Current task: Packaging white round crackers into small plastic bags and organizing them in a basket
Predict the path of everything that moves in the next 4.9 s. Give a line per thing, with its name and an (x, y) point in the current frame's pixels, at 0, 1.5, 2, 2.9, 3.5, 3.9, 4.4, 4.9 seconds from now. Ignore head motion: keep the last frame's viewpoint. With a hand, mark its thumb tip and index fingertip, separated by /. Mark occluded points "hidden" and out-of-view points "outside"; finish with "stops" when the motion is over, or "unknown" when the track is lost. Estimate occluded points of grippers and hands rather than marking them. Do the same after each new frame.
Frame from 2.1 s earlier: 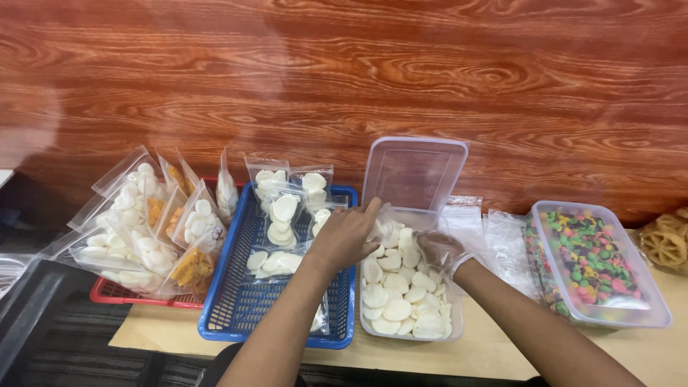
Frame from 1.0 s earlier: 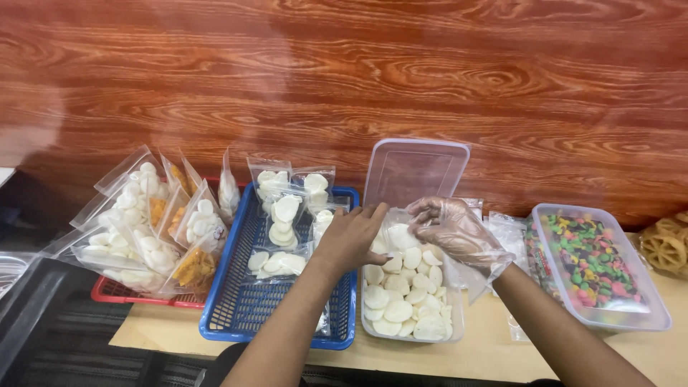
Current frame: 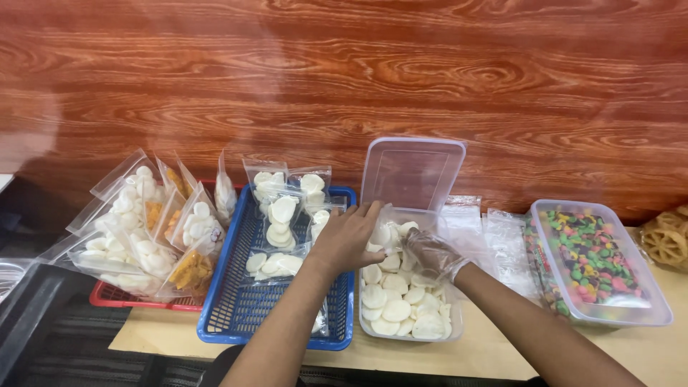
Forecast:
left hand: (388, 251)/(381, 211) (371, 256)/(374, 218) (374, 259)/(374, 214) (382, 260)/(382, 212) (382, 257)/(380, 214) (380, 256)/(377, 212) (380, 253)/(375, 209) (388, 248)/(375, 208)
right hand: (416, 261)/(411, 250) (416, 253)/(412, 240) (414, 252)/(418, 242) (397, 231)/(402, 219) (396, 231)/(392, 220) (398, 221)/(389, 212) (401, 230)/(389, 213) (398, 234)/(386, 214)

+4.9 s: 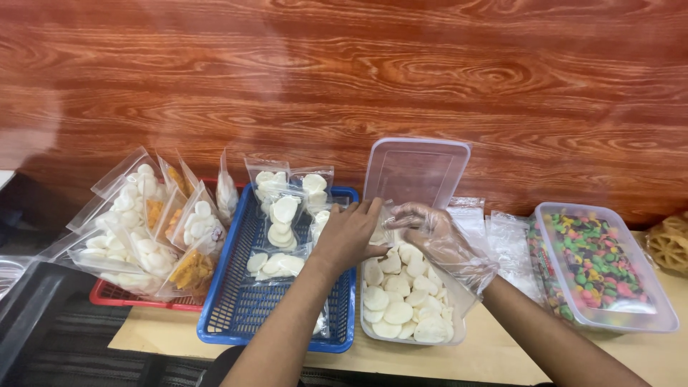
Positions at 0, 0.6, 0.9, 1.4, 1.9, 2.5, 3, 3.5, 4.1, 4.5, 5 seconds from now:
small clear zip bag of white crackers: (382, 231) (383, 232) (383, 231) (382, 231) (382, 231) (387, 232) (395, 237) (388, 234) stops
left hand: (391, 249)/(378, 209) (392, 251)/(379, 212) (388, 247)/(378, 214) (390, 248)/(378, 211) (390, 246)/(375, 212) (395, 249)/(385, 211) (399, 253)/(393, 223) (382, 265)/(386, 203) (382, 258)/(382, 215) (384, 255)/(385, 212) (384, 256)/(384, 217)
right hand: (401, 235)/(389, 215) (403, 233)/(389, 208) (405, 227)/(389, 207) (391, 240)/(383, 204) (395, 237)/(382, 212) (400, 231)/(399, 222) (385, 240)/(386, 234) (394, 232)/(396, 227) (398, 229)/(399, 224) (396, 232)/(396, 225) (395, 239)/(392, 234)

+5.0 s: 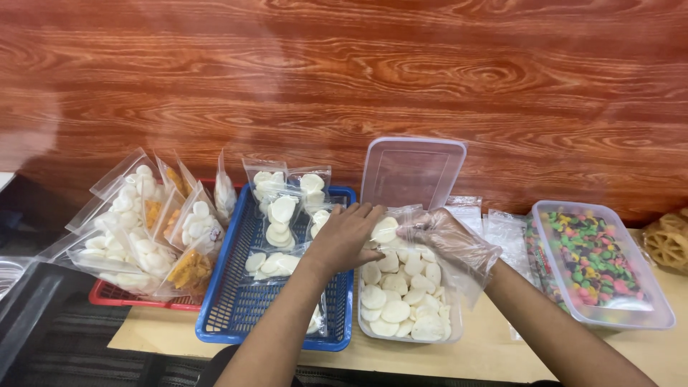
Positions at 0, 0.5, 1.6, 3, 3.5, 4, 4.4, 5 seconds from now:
white round cracker: hidden hidden hidden hidden (415, 230) (399, 221) (387, 227) hidden
left hand: (381, 256)/(381, 217) (386, 253)/(383, 219) (383, 243)/(375, 214) (387, 268)/(369, 228) (385, 251)/(372, 218) (387, 248)/(372, 216) (392, 247)/(379, 212) (394, 248)/(386, 214)
right hand: (391, 238)/(388, 233) (386, 234)/(385, 222) (413, 214)/(407, 214) (408, 270)/(405, 264) (419, 223)/(415, 213) (405, 215)/(406, 205) (395, 229)/(397, 217) (401, 227)/(400, 220)

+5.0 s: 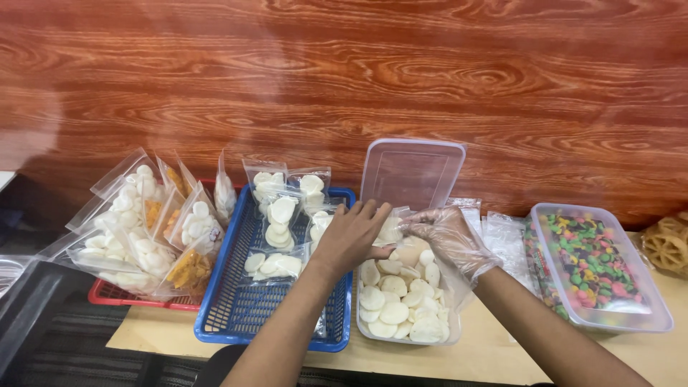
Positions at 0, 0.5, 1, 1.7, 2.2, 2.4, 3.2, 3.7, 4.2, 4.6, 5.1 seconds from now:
white round cracker: hidden hidden hidden hidden (413, 245) (416, 219) hidden hidden hidden hidden hidden
left hand: (393, 249)/(385, 215) (398, 251)/(387, 224) (395, 256)/(386, 227) (392, 250)/(375, 213) (391, 252)/(375, 210) (387, 251)/(370, 211) (395, 251)/(382, 214) (394, 255)/(385, 218) (394, 260)/(386, 221) (394, 257)/(384, 217) (394, 252)/(386, 214)
right hand: (400, 229)/(399, 221) (393, 235)/(392, 222) (394, 235)/(389, 229) (398, 261)/(398, 253) (414, 247)/(411, 240) (420, 220)/(419, 209) (400, 227)/(401, 217) (398, 231)/(395, 227) (395, 244)/(394, 244) (405, 230)/(403, 221) (408, 228)/(404, 217)

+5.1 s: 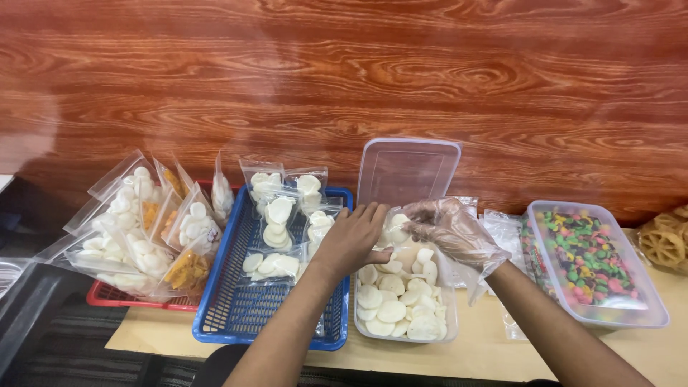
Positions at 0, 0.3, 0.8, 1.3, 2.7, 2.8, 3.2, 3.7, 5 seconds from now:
left hand: (392, 251)/(383, 214) (392, 254)/(384, 213) (392, 247)/(390, 203) (394, 249)/(394, 202) (391, 252)/(400, 196) (392, 253)/(400, 198) (399, 253)/(392, 198) (399, 257)/(396, 210) (398, 253)/(397, 204)
right hand: (405, 227)/(401, 216) (404, 225)/(401, 219) (402, 224)/(396, 210) (404, 220)/(398, 210) (397, 231)/(393, 217) (394, 232)/(394, 217) (396, 229)/(396, 215) (393, 233)/(392, 221) (390, 232)/(388, 221)

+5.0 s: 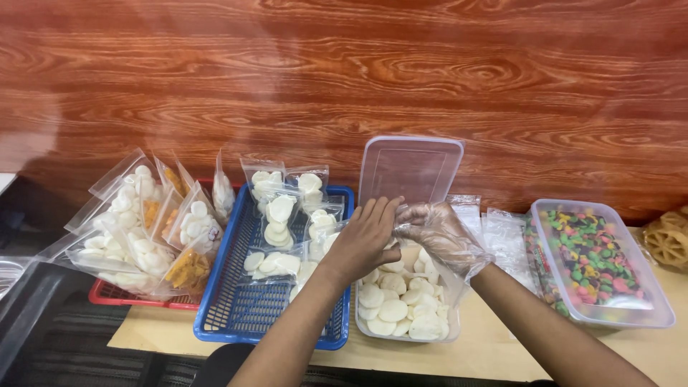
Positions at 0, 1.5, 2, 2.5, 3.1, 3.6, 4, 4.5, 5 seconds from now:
small clear zip bag of white crackers: (393, 232) (390, 231) (390, 222) (392, 247) (391, 245) (386, 246) (387, 247) (395, 255) (388, 256)
left hand: (400, 252)/(398, 203) (399, 258)/(388, 221) (416, 240)/(384, 205) (415, 235)/(410, 233) (409, 221)/(401, 231) (404, 218)/(397, 229) (393, 204)/(391, 199) (402, 217)/(397, 209) (401, 221)/(398, 213)
right hand: (391, 231)/(390, 221) (395, 234)/(396, 226) (401, 218)/(402, 202) (412, 216)/(415, 184) (412, 211)/(415, 182) (410, 217)/(413, 194) (412, 214)/(416, 192) (404, 217)/(408, 193) (403, 222)/(406, 193)

